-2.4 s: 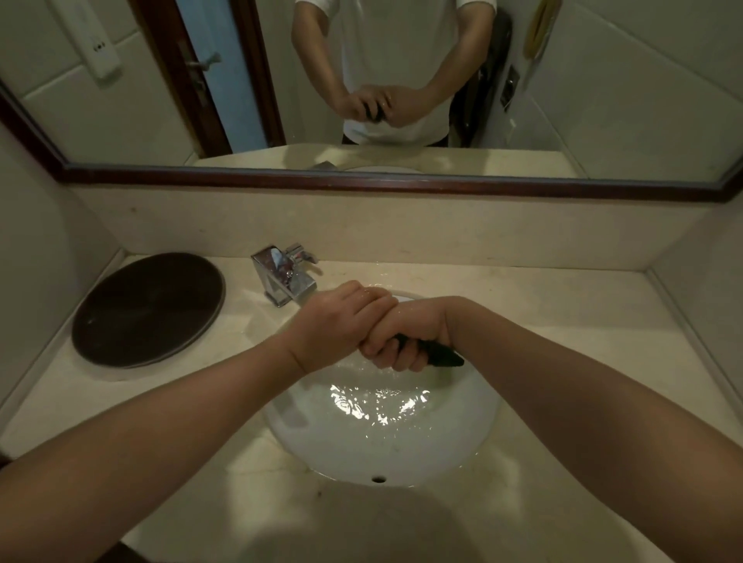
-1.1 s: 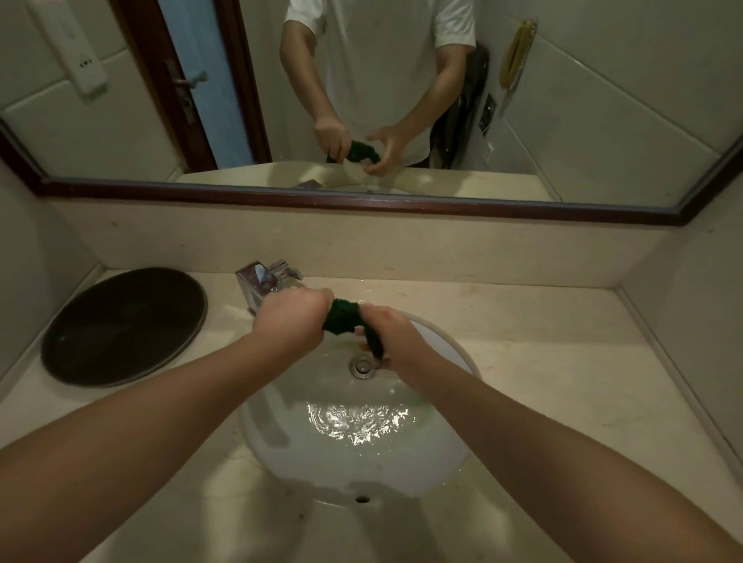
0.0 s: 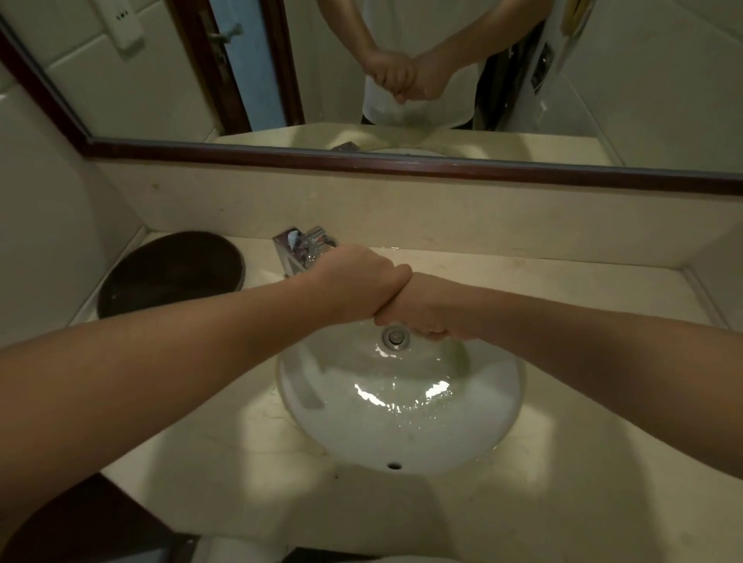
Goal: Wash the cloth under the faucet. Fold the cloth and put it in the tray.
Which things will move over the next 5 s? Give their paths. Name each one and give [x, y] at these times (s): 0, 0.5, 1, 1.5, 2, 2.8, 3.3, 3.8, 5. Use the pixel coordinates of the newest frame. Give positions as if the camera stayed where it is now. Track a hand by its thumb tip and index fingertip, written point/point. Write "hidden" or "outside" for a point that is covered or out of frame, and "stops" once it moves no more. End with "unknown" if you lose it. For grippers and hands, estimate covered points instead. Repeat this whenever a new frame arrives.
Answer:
dark green cloth: [389, 301] [389, 295] [379, 320] [335, 346] [232, 299] [138, 260] [175, 286] [160, 284] [187, 369]
left hand: [384, 292]/[385, 275] [370, 296]/[375, 293] [361, 323]/[371, 314] [334, 368]/[332, 348] [225, 289]/[235, 292] [103, 236]/[123, 200] [168, 225]/[186, 232] [123, 177]/[146, 173] [107, 366]/[116, 343]
right hand: [380, 324]/[396, 314] [397, 308]/[401, 313] [378, 335]/[389, 339] [367, 339]/[365, 340] [262, 241]/[244, 250] [160, 207]/[157, 211] [103, 150]/[129, 162] [221, 318]/[207, 301] [256, 324]/[240, 327]

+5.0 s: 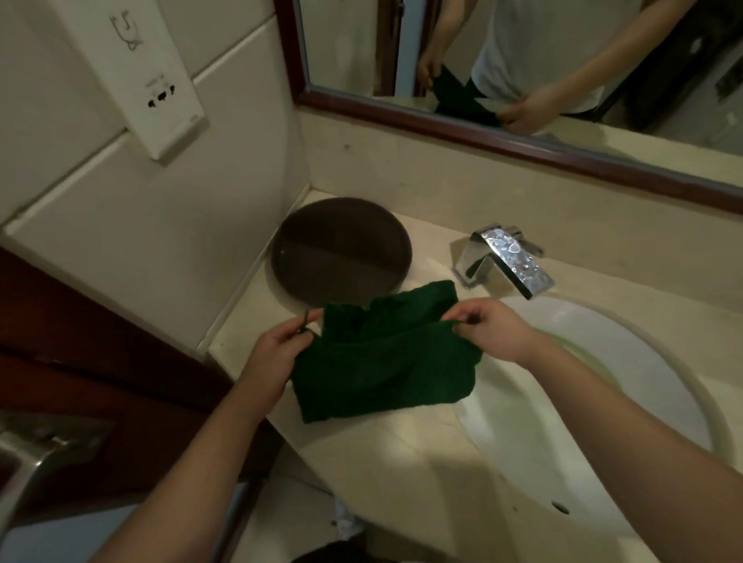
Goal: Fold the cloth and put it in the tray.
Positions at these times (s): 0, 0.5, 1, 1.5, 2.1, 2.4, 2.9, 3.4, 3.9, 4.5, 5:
dark green cloth: [387, 358] [386, 346] [384, 344] [379, 361] [365, 374] [358, 378] [314, 349] [294, 328] [292, 288] [284, 296] [299, 305]
left hand: [310, 334]/[324, 314] [332, 303]/[321, 293] [324, 311]/[323, 307] [371, 327]/[363, 307] [376, 329]/[374, 308] [366, 324]/[371, 311] [286, 286]/[309, 285] [299, 256]/[325, 260] [312, 199]/[330, 194] [291, 192]/[308, 185] [223, 205]/[237, 209]
right hand: [458, 326]/[441, 325] [440, 296]/[434, 294] [450, 295]/[449, 293] [366, 335]/[372, 313] [380, 314]/[376, 311] [378, 319]/[376, 314] [382, 368]/[378, 371] [289, 369]/[302, 310] [372, 339]/[362, 337] [345, 344]/[347, 342] [431, 308]/[422, 315]

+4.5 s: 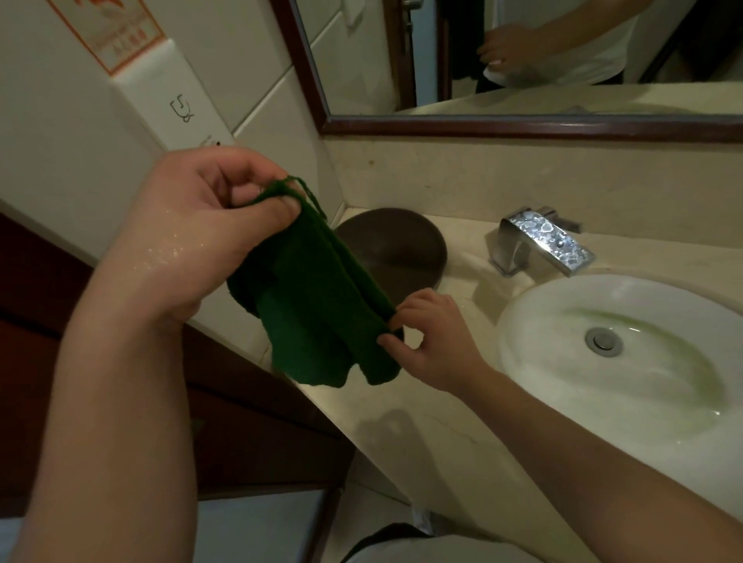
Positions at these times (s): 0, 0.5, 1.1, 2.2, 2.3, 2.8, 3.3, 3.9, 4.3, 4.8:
dark green cloth: [316, 293] [329, 299] [354, 303] [422, 387] [423, 383] [430, 380] [439, 389] [372, 371] [380, 368] [393, 374]
left hand: [302, 202]/[311, 193] [258, 223]/[266, 223] [261, 241]/[273, 231] [340, 388]/[345, 384] [345, 363]/[351, 361] [361, 359]/[346, 356] [386, 359]/[383, 338] [378, 387]/[385, 378] [366, 381]/[354, 390] [381, 375]/[376, 366]
right hand: [380, 334]/[383, 334] [452, 291]/[448, 300] [483, 282]/[476, 295] [487, 373]/[489, 374] [485, 363]/[487, 366] [479, 352]/[491, 350] [479, 384]/[460, 370] [385, 359]/[373, 345] [396, 337]/[396, 322] [393, 365]/[395, 364]

